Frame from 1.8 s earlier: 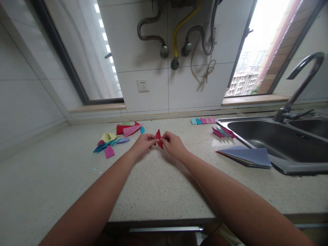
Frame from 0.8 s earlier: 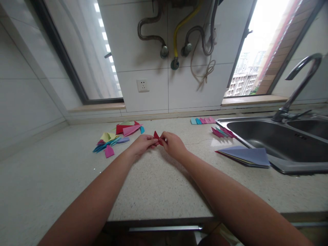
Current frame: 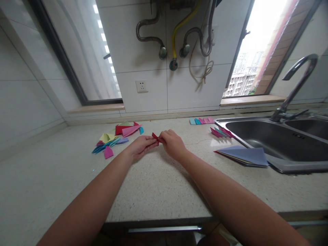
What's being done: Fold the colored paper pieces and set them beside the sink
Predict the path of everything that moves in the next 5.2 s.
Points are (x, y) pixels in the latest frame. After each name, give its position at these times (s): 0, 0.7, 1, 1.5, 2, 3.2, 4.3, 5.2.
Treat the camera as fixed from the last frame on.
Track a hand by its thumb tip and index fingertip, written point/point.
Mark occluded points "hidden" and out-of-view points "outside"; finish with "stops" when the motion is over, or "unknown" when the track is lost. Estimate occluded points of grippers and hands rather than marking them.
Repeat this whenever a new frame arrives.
small red folded paper: (157, 138) (156, 134) (156, 136) (157, 138) (156, 138) (157, 136) (157, 134) (150, 132)
left hand: (157, 140)/(159, 139) (156, 138)/(157, 137) (156, 136)/(155, 137) (156, 139)/(156, 137) (157, 140)/(155, 139) (157, 135)/(157, 129) (158, 135)/(155, 123) (149, 128)/(149, 128)

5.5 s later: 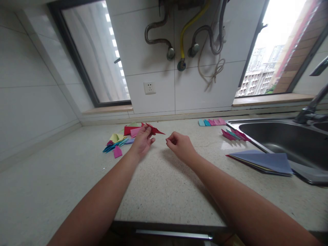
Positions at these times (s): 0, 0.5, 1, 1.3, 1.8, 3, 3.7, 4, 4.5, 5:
small red folded paper: (154, 131) (157, 133) (159, 134) (159, 134) (170, 126) (225, 134) stops
left hand: (152, 128)/(151, 127) (155, 130)/(154, 129) (156, 130)/(155, 129) (156, 130)/(156, 130) (163, 145)/(164, 146) (165, 149)/(165, 151) stops
right hand: (168, 141)/(169, 143) (168, 140)/(169, 141) (169, 141)/(169, 141) (170, 141)/(171, 141) (181, 133)/(182, 135) (231, 138)/(233, 138) stops

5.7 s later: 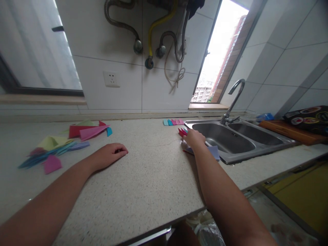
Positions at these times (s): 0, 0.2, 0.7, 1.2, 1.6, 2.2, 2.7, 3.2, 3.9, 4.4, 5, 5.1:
left hand: (128, 152)/(128, 154) (127, 152)/(127, 154) (127, 152)/(128, 154) (127, 152)/(127, 154) (126, 152)/(127, 155) (125, 152)/(126, 153) (124, 152)/(126, 153) (125, 152)/(126, 154) (125, 152)/(126, 154) (125, 152)/(126, 154) (93, 132)/(98, 128) (89, 133)/(92, 128)
right hand: (184, 137)/(188, 135) (184, 136)/(188, 135) (185, 137)/(188, 135) (174, 134)/(177, 134) (126, 151)/(130, 150) (131, 149)/(132, 151) (130, 151)/(131, 153) stops

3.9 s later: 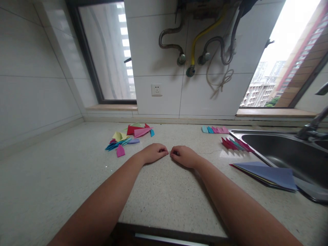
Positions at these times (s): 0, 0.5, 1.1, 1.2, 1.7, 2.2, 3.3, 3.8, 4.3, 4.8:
large pink folded paper: (142, 132) (142, 132) (142, 132) (142, 132) (145, 132) (154, 135) (166, 141) (166, 141) (168, 138) (172, 133)
left hand: (168, 153)/(168, 155) (168, 153)/(168, 155) (145, 133)/(147, 130) (141, 133)/(143, 130) (140, 138)/(142, 134) (148, 136)/(151, 134) (159, 138)/(159, 136) (157, 135)/(159, 134) (155, 132)/(157, 135) (161, 134)/(161, 135)
right hand: (173, 155)/(172, 157) (173, 156)/(172, 156) (173, 156)/(173, 157) (173, 156)/(173, 156) (173, 157)/(173, 157) (173, 157)/(172, 157) (181, 140)/(180, 136) (181, 139)/(179, 139) (183, 137)/(181, 137) (185, 134)/(184, 136)

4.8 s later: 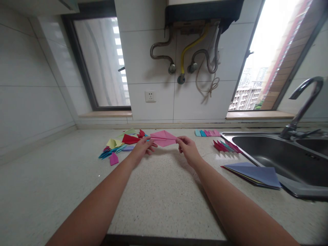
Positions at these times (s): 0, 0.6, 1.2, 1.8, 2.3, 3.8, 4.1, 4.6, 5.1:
large pink folded paper: (163, 139) (161, 141) (159, 142) (159, 141) (160, 142) (159, 142) (163, 138) (161, 134) (160, 133)
left hand: (153, 139)/(154, 140) (156, 141)/(155, 135) (153, 141)/(153, 140) (154, 140)/(154, 140) (154, 141)/(154, 141) (150, 140)/(151, 136) (149, 138)/(147, 135) (160, 141)/(163, 141) (160, 143)/(160, 142)
right hand: (177, 139)/(176, 140) (174, 142)/(173, 143) (173, 144)/(172, 146) (173, 142)/(172, 142) (173, 142)/(172, 142) (173, 143)/(172, 143) (177, 139)/(176, 140) (171, 146)/(167, 144) (165, 155)/(161, 150)

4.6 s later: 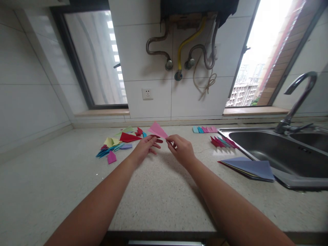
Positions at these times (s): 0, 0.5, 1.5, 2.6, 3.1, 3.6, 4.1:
large pink folded paper: (158, 131) (157, 130) (163, 137) (169, 135) stops
left hand: (157, 138)/(160, 138) (158, 140)/(158, 139) (161, 147)/(161, 146) (163, 148)/(167, 144) (164, 148)/(167, 143) (164, 148)/(167, 145) (164, 151)/(167, 145)
right hand: (169, 142)/(165, 141) (162, 151)/(159, 147) (166, 144)/(164, 142) (170, 140)/(168, 140) stops

